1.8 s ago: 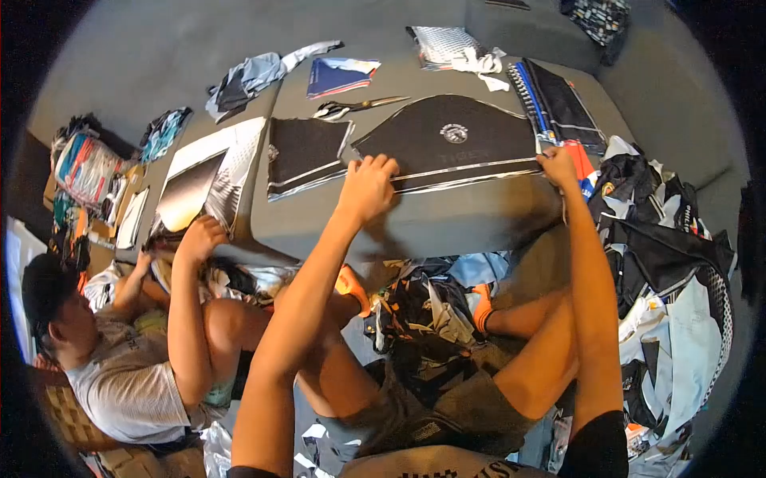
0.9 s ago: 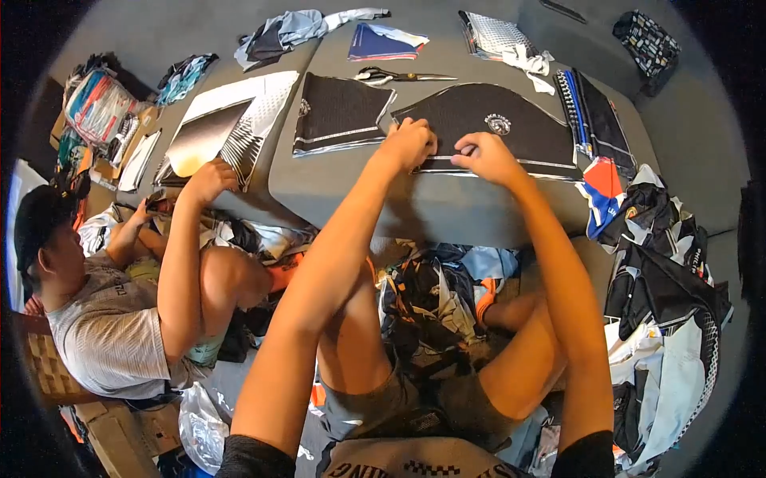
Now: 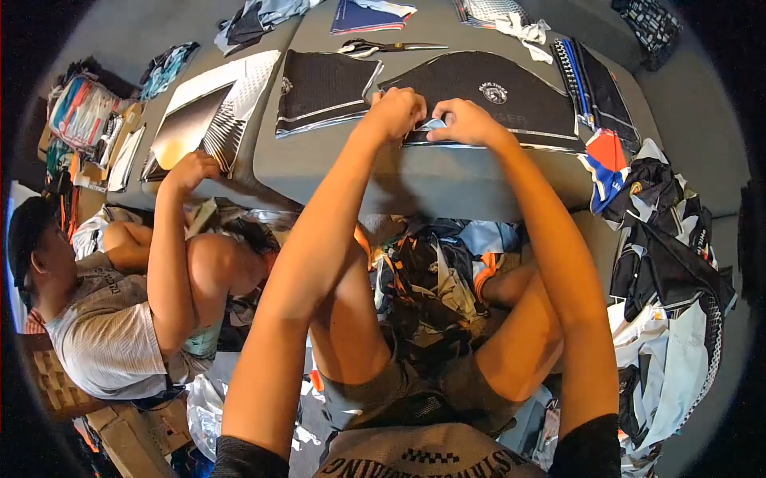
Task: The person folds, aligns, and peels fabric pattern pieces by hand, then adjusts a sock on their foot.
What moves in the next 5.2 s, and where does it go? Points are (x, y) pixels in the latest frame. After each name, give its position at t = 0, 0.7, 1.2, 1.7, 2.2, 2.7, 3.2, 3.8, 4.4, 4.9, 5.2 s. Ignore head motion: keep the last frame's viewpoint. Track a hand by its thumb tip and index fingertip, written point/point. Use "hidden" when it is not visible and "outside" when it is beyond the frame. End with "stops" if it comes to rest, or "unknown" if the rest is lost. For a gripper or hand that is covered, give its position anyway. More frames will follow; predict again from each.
black sleeve panel with logo and pale blue reverse: (488, 98) (489, 99) (488, 98) (488, 96) (485, 97) (487, 96) (485, 96) (487, 96) (498, 98) (505, 89) (515, 75)
left hand: (417, 123)/(419, 119) (414, 132)/(418, 126) (416, 134)/(418, 127) (415, 133)/(419, 128) (413, 128)/(418, 125) (421, 121)/(432, 98) (426, 129)/(438, 100) (425, 130)/(430, 118) (431, 118)/(437, 111) (437, 84)/(440, 79) (443, 41)/(444, 33)
right hand: (435, 130)/(442, 127) (435, 125)/(440, 124) (434, 137)/(436, 126) (433, 140)/(435, 129) (433, 140)/(435, 129) (436, 128)/(436, 122) (437, 134)/(440, 126) (437, 137)/(441, 128) (447, 130)/(446, 124) (514, 124)/(509, 117) (572, 128)/(568, 120)

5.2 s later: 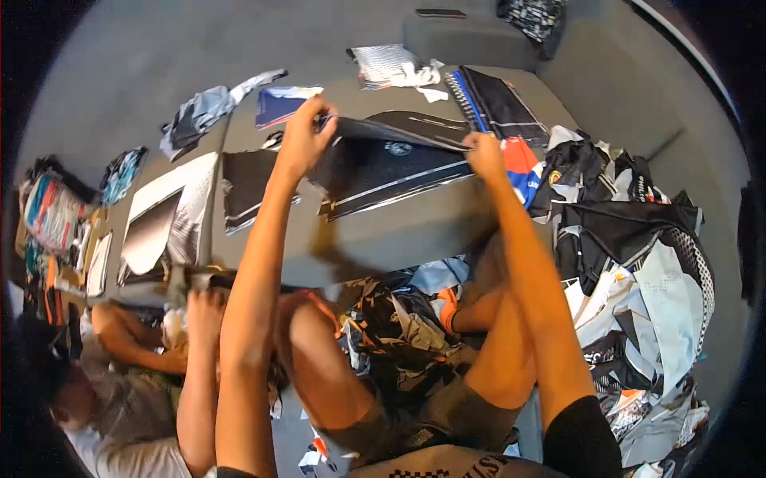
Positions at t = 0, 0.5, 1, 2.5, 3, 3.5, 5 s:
black sleeve panel with logo and pale blue reverse: (401, 129) (373, 365) (397, 385) (392, 365) (390, 364) (403, 369) (427, 368)
left hand: (329, 127)/(328, 119) (185, 377)/(175, 373) (275, 365)/(266, 346) (274, 353)/(263, 337) (280, 356)/(273, 343) (291, 353)/(286, 331) (496, 312)/(497, 305)
right hand: (473, 152)/(467, 146) (576, 278)/(573, 257) (505, 314)/(499, 319) (505, 288)/(499, 280) (508, 291)/(503, 285) (503, 308)/(507, 287) unknown

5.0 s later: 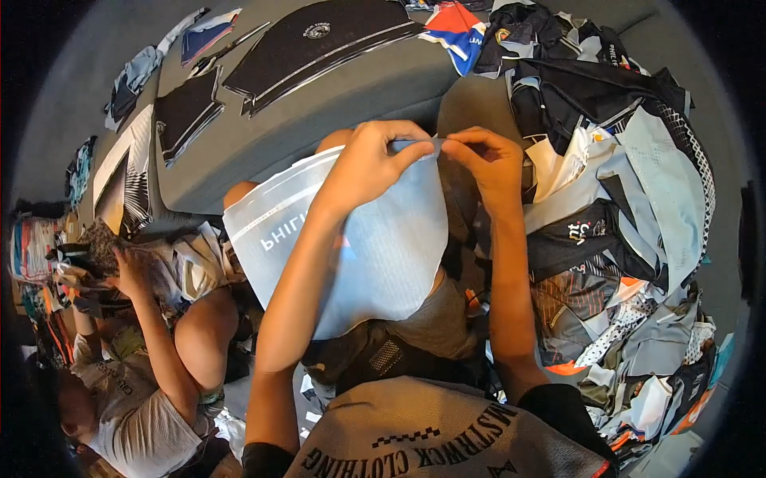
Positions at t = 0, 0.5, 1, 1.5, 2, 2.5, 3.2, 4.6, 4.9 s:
black sleeve panel with logo and pale blue reverse: (353, 237) (352, 238) (349, 242) (349, 240) (345, 243) (346, 241) (326, 237) (312, 231) (317, 228)
left hand: (426, 155)/(428, 149) (421, 150)/(426, 146) (421, 141)/(429, 144) (418, 144)/(427, 145) (418, 142)/(426, 140) (212, 237)/(209, 219) (227, 234)/(224, 219) (213, 244)/(216, 240) (215, 244)/(218, 238)

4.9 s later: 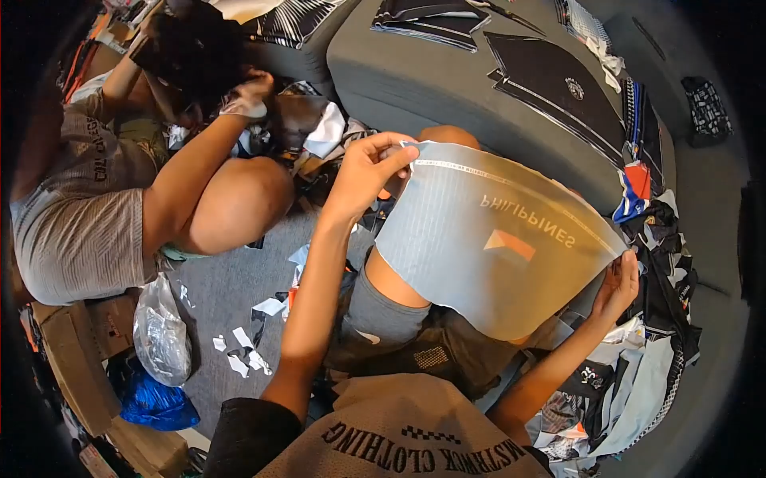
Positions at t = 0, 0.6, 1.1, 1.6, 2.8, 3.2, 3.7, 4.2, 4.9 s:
black sleeve panel with logo and pale blue reverse: (497, 237) (508, 234) (593, 226) (585, 241) (578, 240) (576, 240) (577, 240) (580, 244) (597, 232)
left hand: (413, 155)/(415, 152) (385, 151)/(394, 138) (599, 160)/(599, 153) (599, 198)/(602, 191) (592, 204)/(597, 196) (586, 204)/(595, 195) (577, 210)/(602, 193) (576, 223)/(607, 197) (477, 84)/(499, 70)
right hand: (628, 260)/(626, 250) (640, 289)/(648, 276) (651, 231)/(649, 219) (615, 211)/(618, 201) (603, 212)/(609, 206) (602, 213)/(606, 206) (602, 212)/(609, 203) (608, 215)/(614, 203) (659, 220)/(660, 208)

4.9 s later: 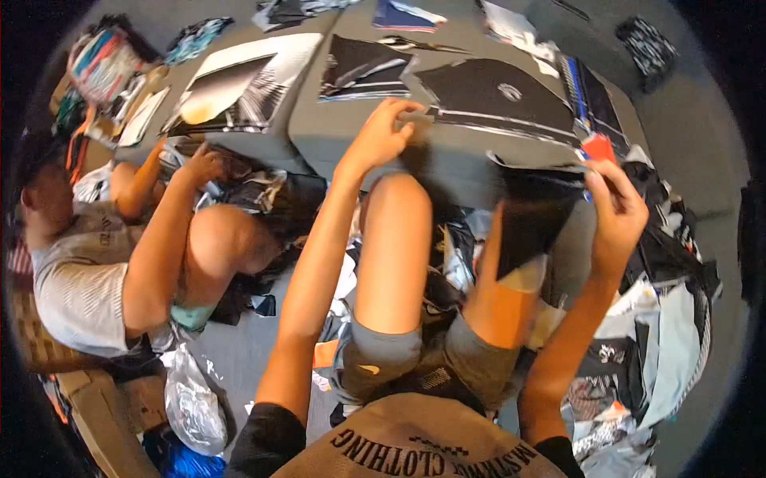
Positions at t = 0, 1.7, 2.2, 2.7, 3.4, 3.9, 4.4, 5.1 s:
black sleeve panel with logo and pale blue reverse: (533, 217) hidden (544, 232) (543, 230) (541, 227) (534, 228) (528, 245) (538, 244)
left hand: (405, 129)/(420, 109) (374, 76)/(381, 70) (363, 84)/(380, 73) (337, 86)/(351, 78) (324, 79)/(330, 81) (505, 148)/(520, 139) (473, 200)/(501, 201) (464, 206)/(489, 214)

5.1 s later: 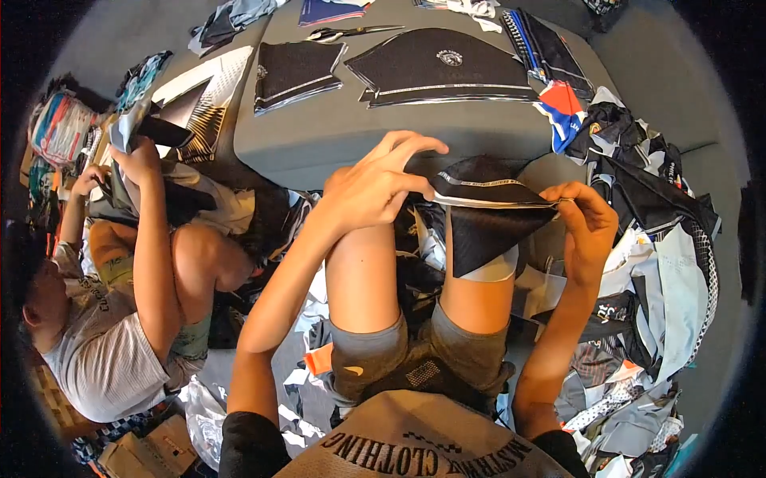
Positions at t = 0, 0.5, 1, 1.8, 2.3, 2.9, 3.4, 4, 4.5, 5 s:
black sleeve panel with logo and pale blue reverse: (491, 219) (495, 217) (517, 200) outside (287, 44) (292, 59) (295, 63) (294, 64) (292, 63) (301, 71)
left hand: (401, 193)/(430, 195) (412, 182)/(430, 181) (430, 133)/(427, 128) outside (252, 73)/(251, 72) (255, 97)/(252, 93) (256, 104)/(253, 101) (257, 112)/(254, 104) (257, 113)/(259, 102) (271, 74)/(261, 61)
right hand: (559, 207)/(561, 193) (563, 209)/(566, 193) (614, 192)/(609, 180) outside (327, 34)/(326, 34) (331, 68)/(329, 68) (337, 76)/(334, 74) (343, 76)/(337, 74) (349, 71)/(343, 68) (449, 76)/(445, 72)

